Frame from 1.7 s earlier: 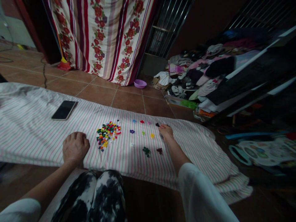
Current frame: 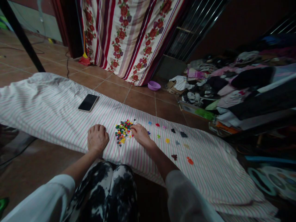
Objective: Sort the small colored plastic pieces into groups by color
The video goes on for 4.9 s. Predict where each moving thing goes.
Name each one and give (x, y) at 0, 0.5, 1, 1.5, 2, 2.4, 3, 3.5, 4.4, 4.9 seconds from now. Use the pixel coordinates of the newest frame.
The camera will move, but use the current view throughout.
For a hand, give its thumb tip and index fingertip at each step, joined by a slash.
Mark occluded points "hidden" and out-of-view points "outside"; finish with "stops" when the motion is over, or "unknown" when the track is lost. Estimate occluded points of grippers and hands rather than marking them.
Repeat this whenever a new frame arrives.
small dark gray plastic piece: hidden hidden (129, 129) (131, 128) (134, 128) (135, 129) (151, 130) (183, 134) hidden hidden
right hand: (133, 129)/(129, 129) (132, 129)/(129, 127) (132, 130)/(130, 129) (131, 129)/(130, 129) (134, 130)/(133, 128) (136, 132)/(135, 129) (150, 132)/(149, 130) (181, 134)/(184, 134) (186, 136)/(187, 134) (181, 136)/(181, 135)

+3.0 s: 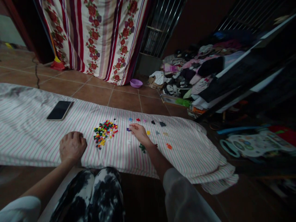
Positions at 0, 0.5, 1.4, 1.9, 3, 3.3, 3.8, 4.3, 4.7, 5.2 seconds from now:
small dark gray plastic piece: (130, 126) (161, 124) hidden hidden hidden hidden hidden hidden hidden hidden
right hand: (130, 128)/(129, 126) (159, 124)/(161, 123) (164, 125)/(165, 123) (160, 126)/(160, 125) (106, 136)/(104, 131) (107, 135)/(105, 132) (111, 135)/(107, 133) (107, 135)/(105, 131) (103, 137)/(102, 132) (101, 139)/(99, 132)

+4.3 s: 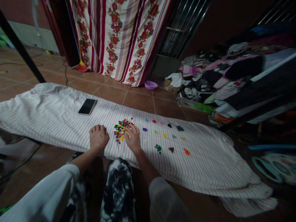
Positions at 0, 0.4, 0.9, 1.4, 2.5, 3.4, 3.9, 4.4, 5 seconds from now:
small black plastic piece: hidden hidden hidden hidden hidden hidden (119, 127) (125, 125) (129, 125)
right hand: (126, 133)/(123, 129) (122, 135)/(121, 130) (120, 136)/(119, 130) (125, 133)/(123, 130) (125, 126)/(120, 127) (120, 128)/(118, 129) (122, 129)/(118, 127) (127, 127)/(123, 125) (129, 127)/(127, 125)

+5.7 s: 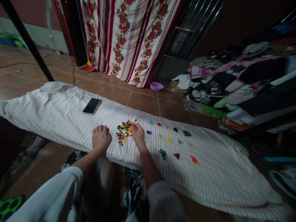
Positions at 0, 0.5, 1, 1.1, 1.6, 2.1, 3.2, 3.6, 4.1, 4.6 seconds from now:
small black plastic piece: (131, 125) (127, 125) (128, 124) (128, 124) (130, 124) (131, 125) (148, 126) (157, 128) (177, 132) (181, 132)
right hand: (132, 126)/(130, 124) (127, 126)/(126, 124) (129, 125)/(128, 123) (128, 125)/(128, 124) (130, 125)/(130, 124) (132, 126)/(132, 124) (150, 125)/(151, 124) (158, 128)/(159, 127) (178, 134)/(179, 132) (180, 133)/(182, 130)

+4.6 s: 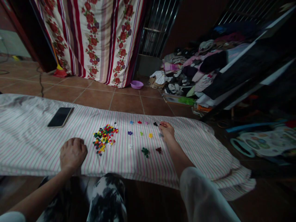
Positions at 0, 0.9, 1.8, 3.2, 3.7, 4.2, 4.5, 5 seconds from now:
right hand: (159, 126)/(161, 123) (160, 126)/(157, 123) (158, 126)/(157, 122) (104, 136)/(100, 136) (100, 134)/(99, 135) (102, 137)/(99, 137) stops

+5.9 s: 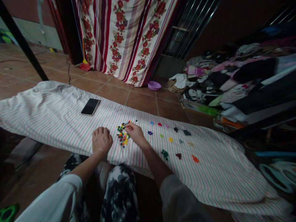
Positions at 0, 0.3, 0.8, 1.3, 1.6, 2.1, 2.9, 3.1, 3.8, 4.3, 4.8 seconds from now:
small black plastic piece: (125, 126) (129, 128) (137, 128) (153, 129) (176, 130) (178, 131) (177, 131) hidden hidden hidden hidden
right hand: (127, 129)/(124, 128) (130, 131)/(128, 128) (138, 131)/(137, 129) (155, 131)/(152, 129) (178, 132)/(175, 129) (180, 132)/(179, 131) (182, 133)/(179, 131) (174, 128)/(171, 126) (125, 130)/(122, 131) stops

